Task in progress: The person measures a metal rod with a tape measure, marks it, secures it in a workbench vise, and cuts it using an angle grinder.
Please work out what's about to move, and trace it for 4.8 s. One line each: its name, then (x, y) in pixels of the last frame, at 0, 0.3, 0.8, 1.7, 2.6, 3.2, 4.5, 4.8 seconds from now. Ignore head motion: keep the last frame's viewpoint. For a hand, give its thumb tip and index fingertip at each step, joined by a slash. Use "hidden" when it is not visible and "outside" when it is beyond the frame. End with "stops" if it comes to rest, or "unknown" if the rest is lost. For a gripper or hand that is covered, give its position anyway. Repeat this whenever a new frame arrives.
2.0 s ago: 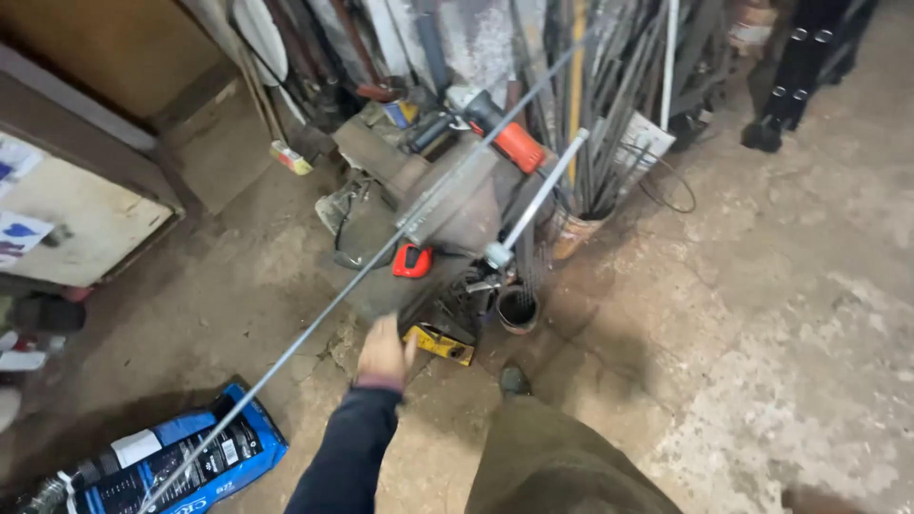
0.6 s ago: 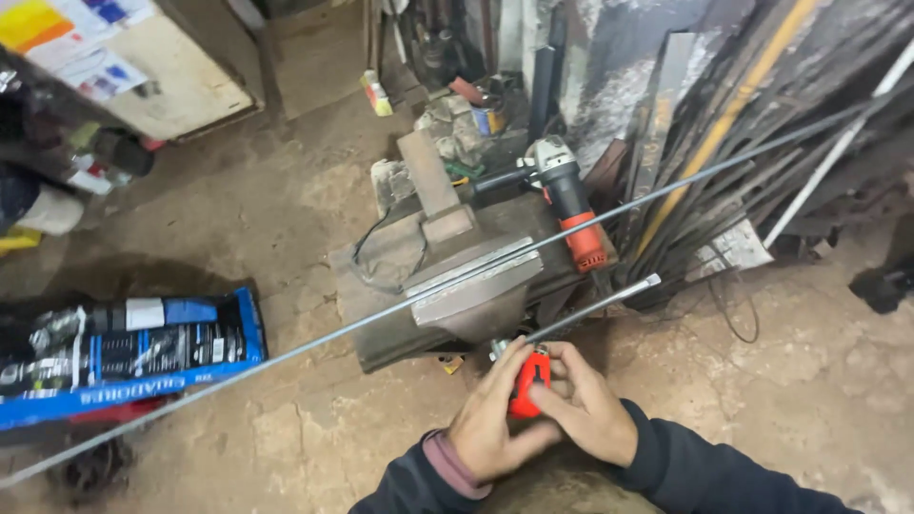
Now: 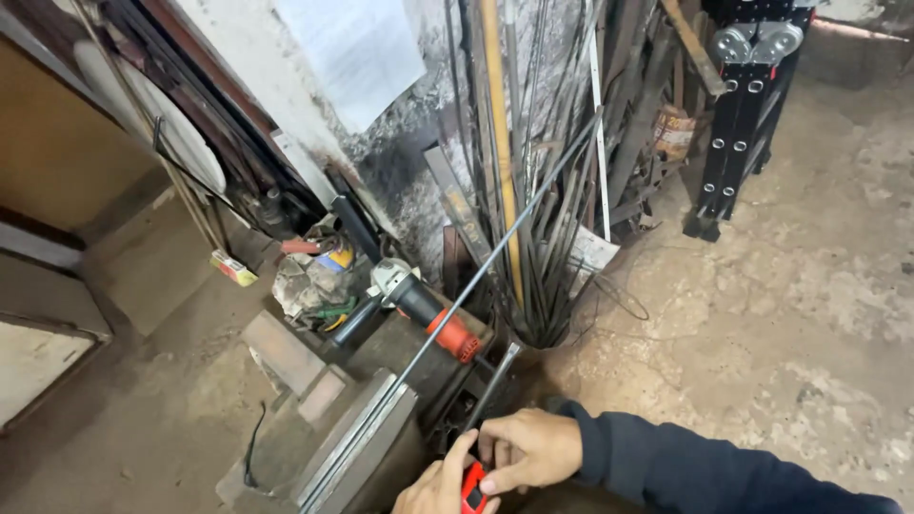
red tape measure: (474, 490) (490, 444) (479, 386) (458, 283) outside (297, 504) (286, 504) (289, 498)
yellow-handled hacksaw: hidden hidden hidden hidden hidden (419, 290) (556, 321) (507, 359)
left hand: (494, 504)/(468, 438) (495, 464)/(486, 429) unknown
right hand: (487, 489)/(494, 463) (534, 411)/(531, 409) (606, 225)/(597, 239) (575, 208)/(581, 197) (540, 385)/(545, 372) (433, 305)/(418, 285) (543, 322)/(533, 332) (502, 368)/(495, 356)

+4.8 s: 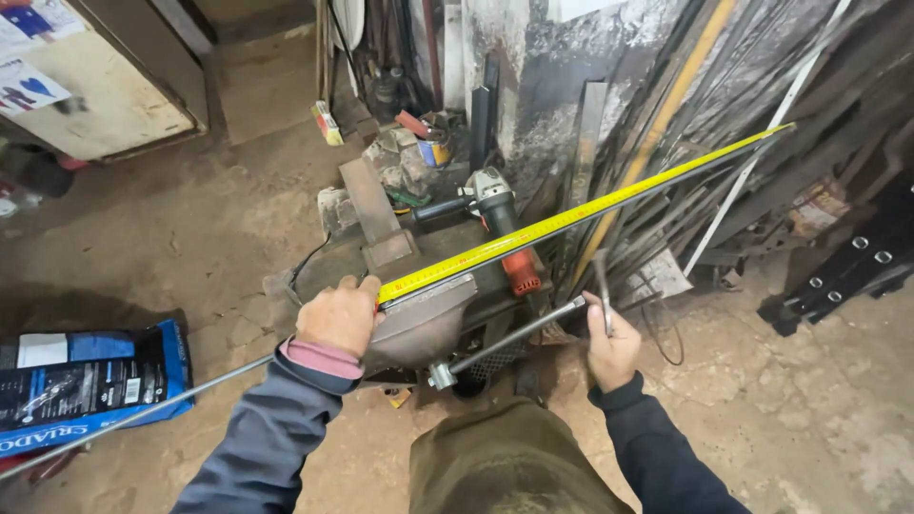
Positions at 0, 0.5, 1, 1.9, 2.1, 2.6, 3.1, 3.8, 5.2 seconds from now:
yellow-handled hacksaw: (603, 307) (595, 340) (664, 355) (571, 336) (582, 345) (666, 338) (581, 297) (563, 291) (561, 278)
left hand: (383, 319)/(367, 296) (385, 321)/(369, 298) (382, 317)/(368, 297) (382, 321)/(368, 300) (382, 322)/(370, 302) (387, 328)/(376, 299) (390, 332)/(371, 314) (394, 334)/(376, 316) (391, 320)/(375, 296)
right hand: (594, 312)/(591, 299) (616, 335)/(600, 329) (687, 333)/(663, 346) (563, 331)/(558, 335) (576, 335)/(572, 339) (710, 343)/(668, 356) (621, 319)/(595, 349) (598, 308)/(576, 342) (596, 304)/(577, 339)

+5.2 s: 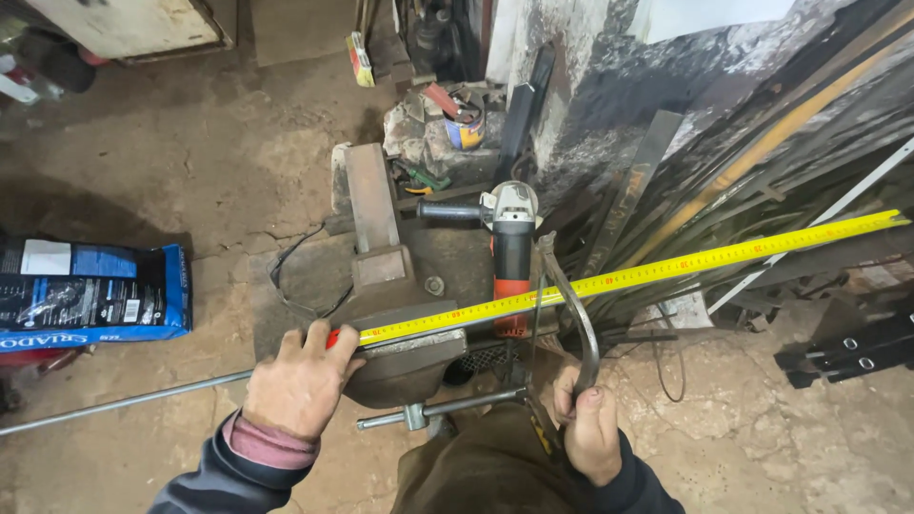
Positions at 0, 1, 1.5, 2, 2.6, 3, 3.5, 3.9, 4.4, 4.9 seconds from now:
red tape measure: (334, 340) (335, 345) (365, 299) (359, 290) (350, 323) (344, 341) (339, 361) stops
yellow-handled hacksaw: (563, 343) (558, 349) (564, 354) (574, 358) (565, 359) (559, 359) (565, 400) (561, 393) (569, 382) (577, 365)
left hand: (361, 365)/(346, 336) (361, 370)/(343, 346) (378, 320)/(372, 293) (367, 294)/(351, 275) (297, 314)/(293, 303) (354, 380)/(331, 389) outside/(581, 513) outside outside (621, 513)/(599, 513)
right hand: (597, 390)/(567, 413) (590, 384)/(563, 411) (591, 388)/(563, 414) (595, 385)/(569, 412) (590, 376)/(567, 407) (587, 354)/(569, 396) (585, 337)/(580, 389) (560, 289)/(554, 291) (544, 305)/(548, 296) (576, 291)/(568, 291)

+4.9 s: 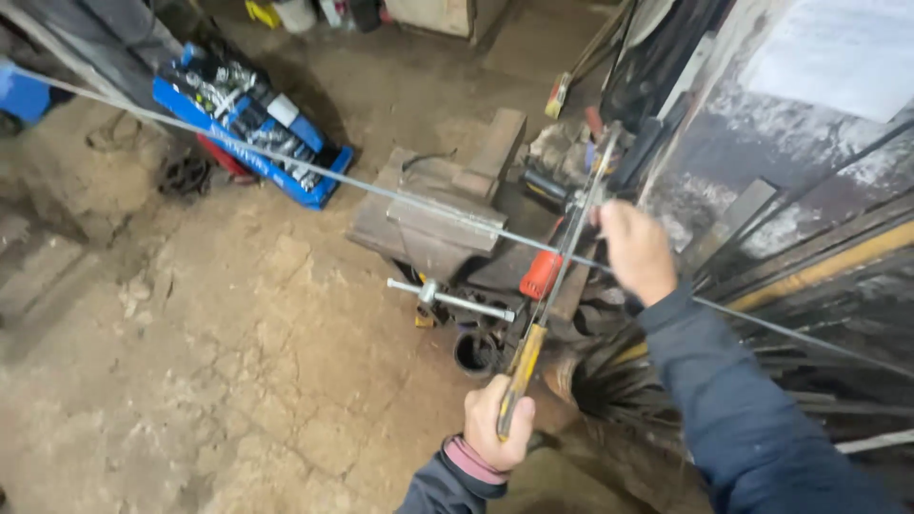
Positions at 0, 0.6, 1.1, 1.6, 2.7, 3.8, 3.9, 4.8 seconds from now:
yellow-handled hacksaw: (558, 278) (593, 376) (615, 289) (617, 264) hidden hidden hidden hidden
steel vise handle: (451, 300) (451, 300) (451, 300) (451, 300) (451, 300) (450, 330) (457, 331) (453, 322)
left hand: (523, 404)/(507, 398) (428, 481)/(419, 457) unknown
right hand: (589, 223)/(586, 231) (592, 388)/(591, 401) (601, 289)/(603, 298) (602, 271)/(604, 267) (339, 285)/(355, 290) (467, 330)/(457, 322) (475, 331)/(463, 328) (444, 335)/(481, 329)

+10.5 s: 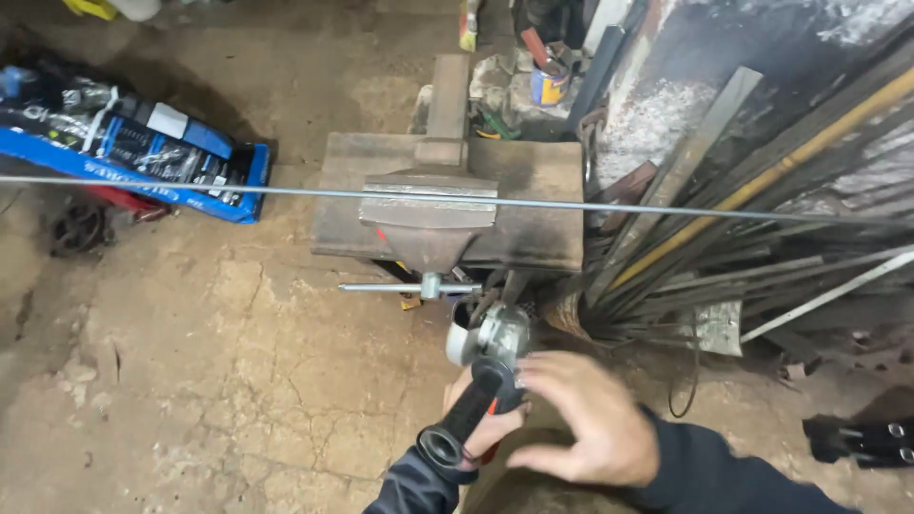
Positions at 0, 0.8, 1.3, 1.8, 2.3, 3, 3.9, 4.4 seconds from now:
orange and black angle grinder: (490, 371) (524, 339) (530, 310) stops
long thin metal rod: (400, 197) (400, 197) (400, 197) (400, 197) (400, 197) (401, 223) stops
left hand: (532, 421)/(528, 378) (544, 374)/(542, 357) (544, 333)/(533, 317) (549, 327)/(521, 295) (552, 331)/(520, 297) (577, 328)/(521, 304) (583, 316)/(535, 294) (580, 318)/(536, 296)
right hand: (516, 434)/(525, 373) (522, 399)/(537, 369) (516, 349)/(546, 328) (519, 347)/(546, 328) (521, 352)/(549, 331) (652, 261)/(664, 223) (666, 253)/(695, 248) (665, 252)/(694, 248)

